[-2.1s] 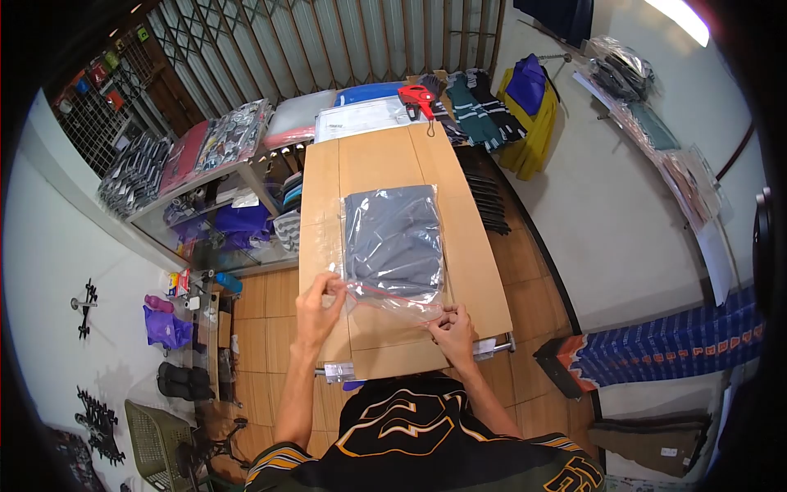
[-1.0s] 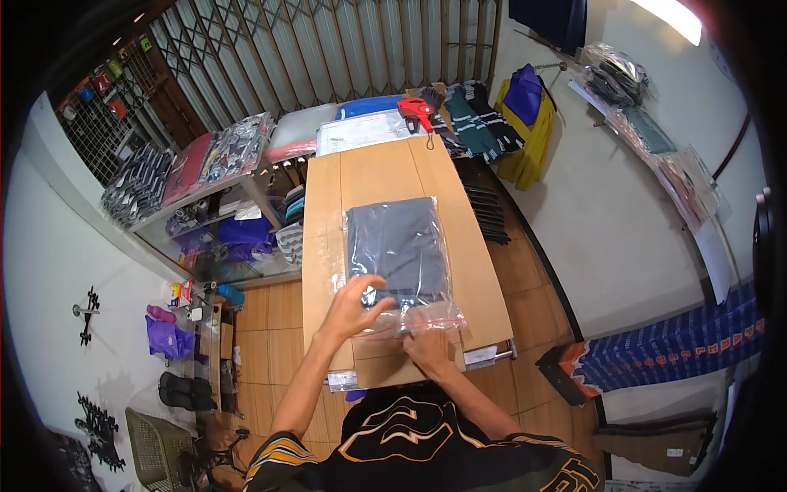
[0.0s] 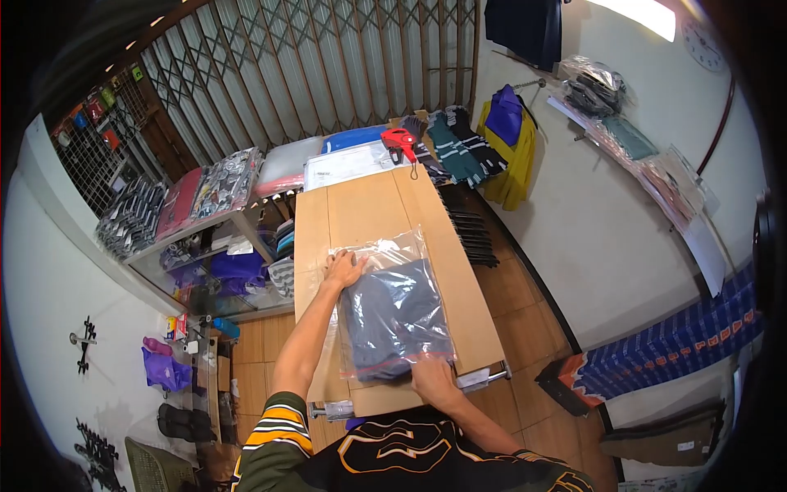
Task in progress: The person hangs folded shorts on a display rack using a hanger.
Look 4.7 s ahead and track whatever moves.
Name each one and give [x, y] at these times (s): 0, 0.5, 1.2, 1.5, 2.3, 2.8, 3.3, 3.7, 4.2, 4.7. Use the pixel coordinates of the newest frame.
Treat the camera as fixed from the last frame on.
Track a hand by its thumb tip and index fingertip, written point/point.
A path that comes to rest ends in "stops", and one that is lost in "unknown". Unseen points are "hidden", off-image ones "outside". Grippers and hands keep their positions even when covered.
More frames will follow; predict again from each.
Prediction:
clear plastic zip bag: [390, 303] [388, 301] [386, 299] [376, 252] [225, 218] [185, 420] [173, 420] [164, 368] [178, 316] [205, 249]
gray shorts: [395, 317] [397, 330] [398, 329] [393, 328] [422, 325] stops
left hand: [366, 258]/[353, 256] [337, 251]/[325, 249] [327, 233]/[325, 238] [319, 169]/[321, 175] [136, 234]/[147, 234] [112, 407]/[117, 407] [121, 406]/[126, 407] [122, 354]/[126, 355] [147, 306]/[150, 307] [183, 232]/[186, 234]
right hand: [419, 374]/[414, 362] [408, 383]/[402, 362] [387, 376]/[390, 345] [389, 378]/[390, 347] [373, 367]/[389, 337] [215, 409]/[217, 409] [192, 381]/[196, 385] [187, 330]/[190, 336] [203, 280]/[204, 285] [232, 223]/[233, 226]

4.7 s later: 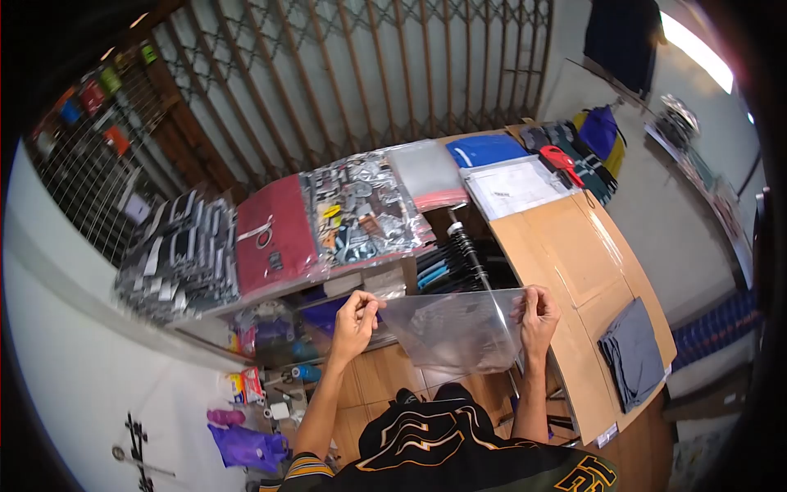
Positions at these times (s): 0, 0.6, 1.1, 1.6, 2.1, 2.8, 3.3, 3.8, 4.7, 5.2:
clear plastic zip bag: [455, 330] [477, 202] [435, 158] [424, 165] [421, 166] [419, 165] [423, 174] stops
left hand: [374, 303]/[377, 304] [419, 145]/[421, 150] [392, 122]/[394, 125] [399, 137]/[393, 130] [421, 217]/[417, 206] [434, 218]/[429, 196] [452, 243]/[456, 226] [391, 375]/[383, 360] [609, 435]/[617, 421] [633, 410]/[637, 392]
right hand: [531, 289]/[523, 291] [538, 155]/[535, 158] [468, 126]/[474, 119] [429, 182]/[427, 176] [434, 177]/[434, 170] [444, 196]/[451, 185] [444, 268]/[445, 261] [468, 363]/[469, 361] outside [592, 489]/[593, 487]

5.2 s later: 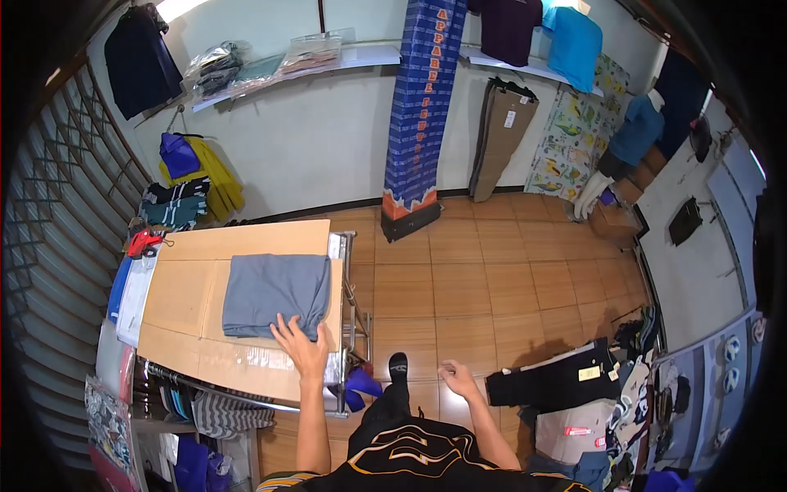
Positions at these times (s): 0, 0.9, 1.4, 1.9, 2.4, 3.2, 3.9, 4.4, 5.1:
gray shorts: [278, 295] [273, 304] [274, 307] [265, 316] [243, 307] [227, 295] [262, 300] stops
left hand: [320, 327]/[296, 319] [316, 317]/[295, 324] [331, 268]/[301, 288] [279, 308]/[263, 335] [228, 326]/[215, 324] [219, 301]/[214, 298] [323, 323]/[316, 320] [317, 302]/[290, 312] [384, 359]/[374, 361]
right hand: [440, 369]/[444, 362] [281, 257]/[275, 252] [246, 280]/[237, 281] [254, 285]/[238, 278] [269, 292]/[249, 272] [251, 289]/[237, 270] [320, 257]/[308, 241] [310, 290]/[289, 273] [351, 342]/[335, 343]

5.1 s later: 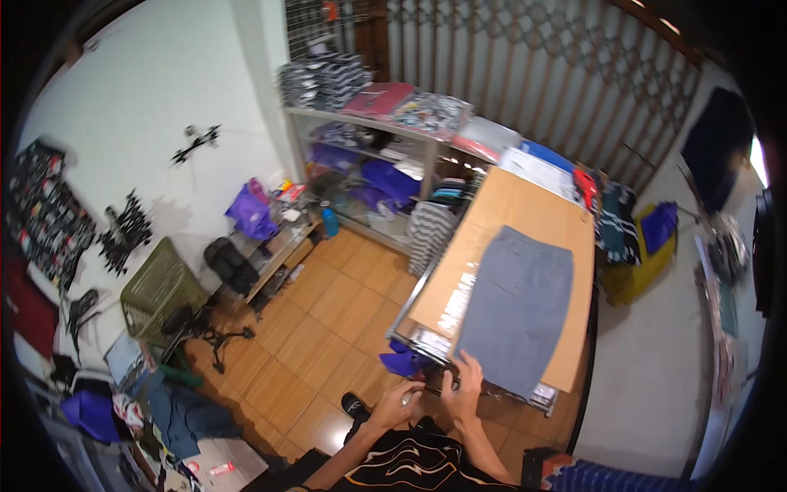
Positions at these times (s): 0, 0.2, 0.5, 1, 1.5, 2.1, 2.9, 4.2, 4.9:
black clip hanger: hidden hidden hidden hidden hidden [129, 248] [129, 243] [338, 420] [433, 357]
left hand: [419, 394]/[421, 384] [344, 392]/[343, 384] [264, 373]/[262, 365] [223, 349]/[222, 343] [176, 314]/[175, 312] [118, 280]/[120, 283] [117, 279]/[119, 281] [311, 370]/[314, 370] [399, 311]/[403, 305]
right hand: [449, 373]/[455, 360] [370, 370]/[368, 360] [322, 358]/[320, 351] [270, 323]/[271, 318] [198, 272]/[198, 270] [149, 224]/[154, 218] [156, 231]/[160, 228] [363, 472]/[367, 478] [472, 409]/[477, 415]

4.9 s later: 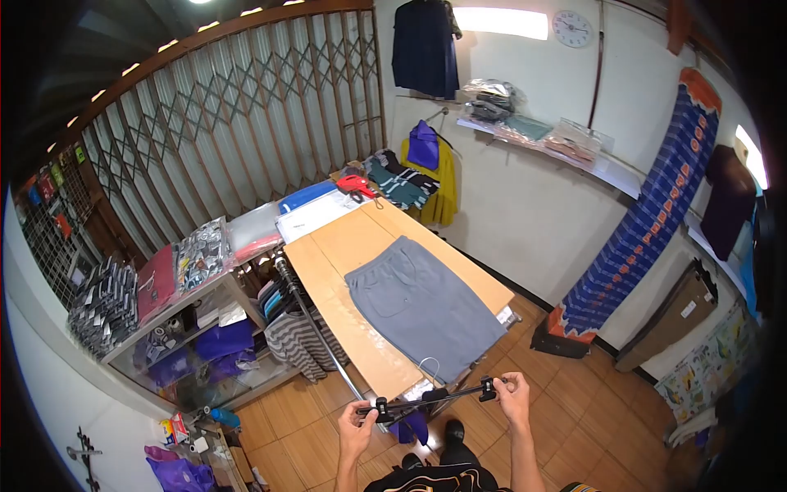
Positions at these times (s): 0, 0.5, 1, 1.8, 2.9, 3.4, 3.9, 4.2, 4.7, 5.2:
black clip hanger: [434, 399] [408, 316] [409, 269] [377, 212] [370, 237] [373, 247] [370, 250] [373, 247] [370, 245] [377, 240]
left hand: [377, 411]/[372, 404] [357, 344]/[348, 343] [362, 289]/[353, 289] [414, 252]/[387, 248] [412, 254]/[393, 244] [412, 253]/[393, 247] [369, 269]/[349, 275] [355, 276]/[342, 287] [353, 277]/[350, 288] [349, 281]/[349, 288]
right hand: [496, 380]/[502, 377] [456, 291]/[453, 291] [444, 257]/[442, 261] [410, 220]/[406, 222] [400, 232]/[397, 235] [399, 234]/[397, 235] [387, 237]/[389, 237] [349, 256]/[346, 247] [335, 264]/[333, 263] [337, 255]/[340, 258]

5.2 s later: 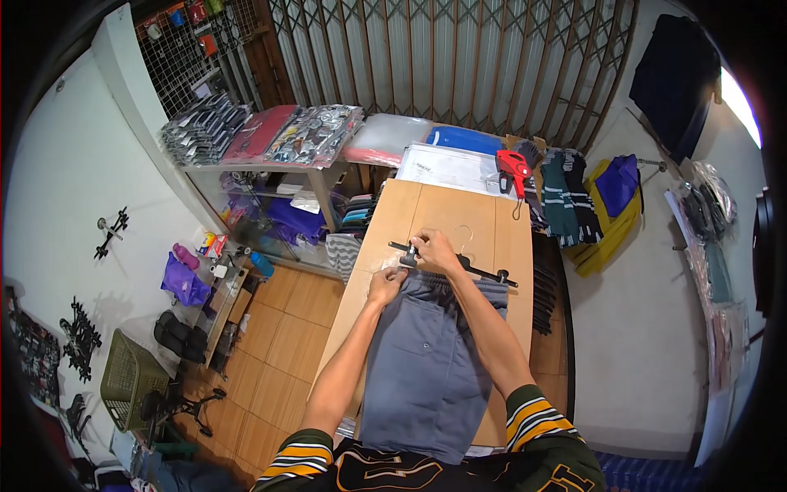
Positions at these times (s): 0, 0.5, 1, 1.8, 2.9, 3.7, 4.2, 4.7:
gray shorts: [430, 363] [429, 363] [424, 364] [423, 368] [426, 374] outside outside hidden
black clip hanger: [457, 263] [460, 273] [459, 289] [460, 294] [457, 301] outside outside hidden
left hand: [406, 270]/[403, 275] [401, 266]/[400, 269] [400, 265]/[400, 269] [401, 274]/[397, 267] [399, 306]/[390, 287] [355, 462]/[364, 444] outside unknown
right hand: [411, 238]/[415, 243] [419, 246]/[423, 250] [420, 255]/[423, 258] [420, 261]/[423, 260] [502, 325]/[518, 316] outside unknown

